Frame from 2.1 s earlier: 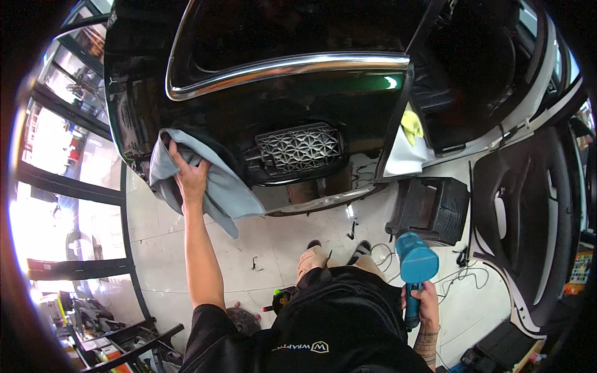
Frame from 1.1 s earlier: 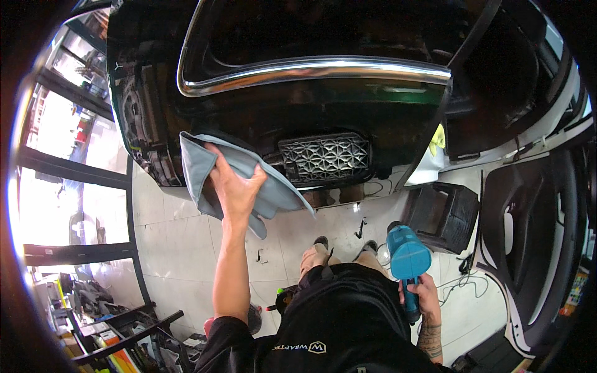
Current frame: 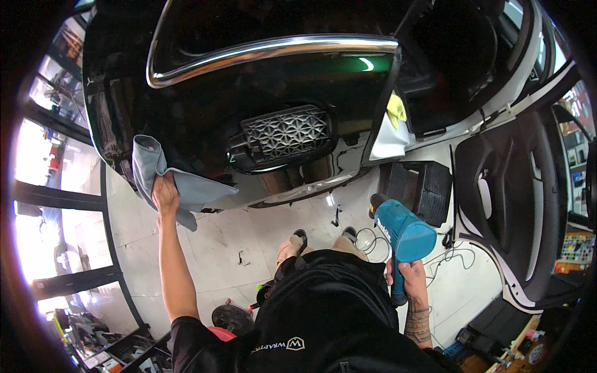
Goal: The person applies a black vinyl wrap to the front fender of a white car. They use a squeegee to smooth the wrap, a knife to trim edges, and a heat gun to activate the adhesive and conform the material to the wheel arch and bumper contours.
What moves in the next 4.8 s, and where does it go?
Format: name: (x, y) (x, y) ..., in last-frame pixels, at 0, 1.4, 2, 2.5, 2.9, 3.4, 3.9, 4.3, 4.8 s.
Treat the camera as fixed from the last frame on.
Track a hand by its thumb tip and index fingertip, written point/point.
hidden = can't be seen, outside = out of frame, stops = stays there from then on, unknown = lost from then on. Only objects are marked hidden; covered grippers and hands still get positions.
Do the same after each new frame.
gray-blue microfiber cloth: (174, 183) (283, 213) (280, 220) (297, 260) (272, 289) (337, 248) (369, 232) (324, 252) hidden
teal heat gun: (404, 235) (414, 228) (415, 214) (411, 201) (426, 186) stops
left hand: (168, 173)/(165, 170) (275, 211)/(274, 177) (268, 214)/(269, 177) (286, 269)/(278, 270) (270, 307)/(264, 305) (341, 262)/(326, 264) (348, 231)/(339, 230) (269, 289)/(267, 277) outside
right hand: (401, 260)/(392, 259) (414, 248)/(412, 249) (416, 235)/(413, 234) (410, 222)/(417, 210) (425, 206)/(431, 194) (419, 205)/(423, 196) (389, 236)/(380, 228) (394, 242)/(372, 231) (474, 297)/(474, 282)

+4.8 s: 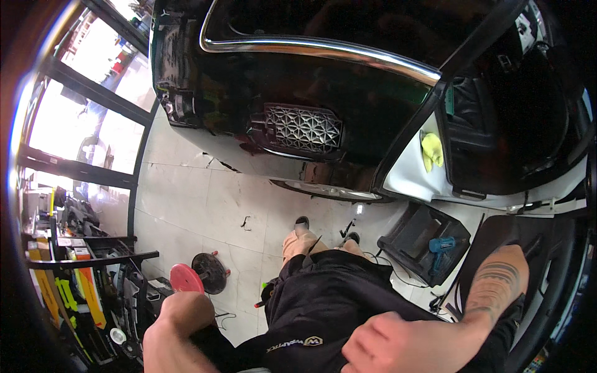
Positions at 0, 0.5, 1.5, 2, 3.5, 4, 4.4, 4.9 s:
slim silver utility knife: hidden (464, 317) (369, 199) (331, 167) (326, 165) (332, 166) (339, 168) (352, 171)
left hand: outside (320, 208)/(327, 180) (313, 200)/(330, 166) (311, 192)/(330, 167) (314, 194)/(329, 172) (313, 195)/(329, 171) (312, 199)/(331, 172) (309, 193)/(319, 167)
right hand: (372, 370)/(382, 357) (449, 304)/(461, 300) (377, 207)/(374, 203) (344, 176)/(348, 173) (339, 173)/(338, 164) (343, 175)/(344, 167) (349, 177)/(350, 169) (362, 180)/(363, 174)

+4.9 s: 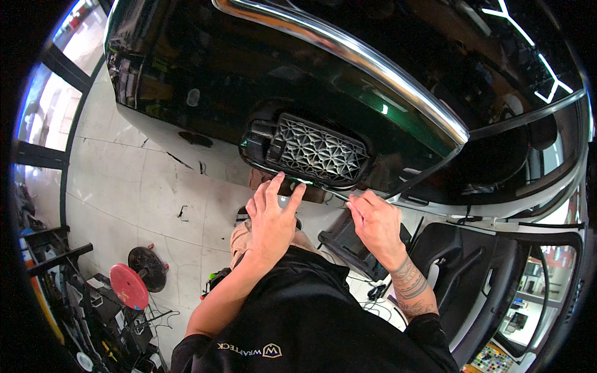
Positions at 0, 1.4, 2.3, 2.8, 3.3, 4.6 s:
slim silver utility knife: (340, 196) hidden (418, 241) (403, 256) (394, 262) (389, 264)
left hand: (285, 214)/(301, 187) (305, 199)/(317, 183) (326, 194)/(339, 184) (319, 191)/(330, 181) (313, 196)/(327, 185) (310, 183)/(319, 178)
right hand: (351, 206)/(352, 201) (366, 195)/(371, 194) (428, 248)/(431, 243) (412, 262)/(413, 258) (403, 267)/(404, 264) (397, 269)/(398, 266)

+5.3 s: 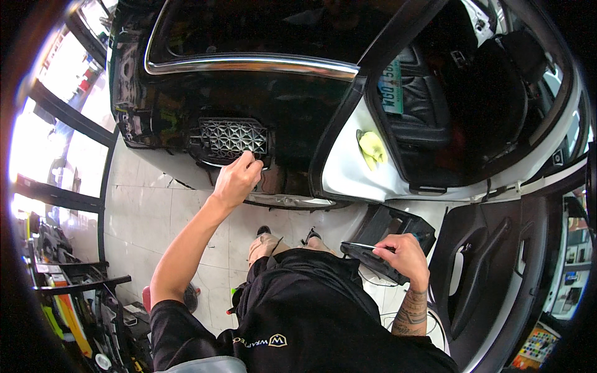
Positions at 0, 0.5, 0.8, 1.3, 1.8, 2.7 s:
slim silver utility knife: (366, 246) (368, 247) (365, 245) (359, 243) (361, 228) (291, 303)
thin black vinyl offcut: (262, 167) (260, 170) (199, 153) (186, 134) hidden hidden
left hand: (257, 171)/(259, 167) (249, 169)/(251, 165) (202, 150)/(201, 144) (178, 134)/(180, 133) (195, 258)/(197, 254) (307, 275)/(295, 288)
right hand: (377, 251)/(379, 246) (379, 251)/(382, 249) (376, 249)/(379, 246) (372, 248)/(375, 244) (370, 237)/(377, 243) (282, 329)/(291, 320)

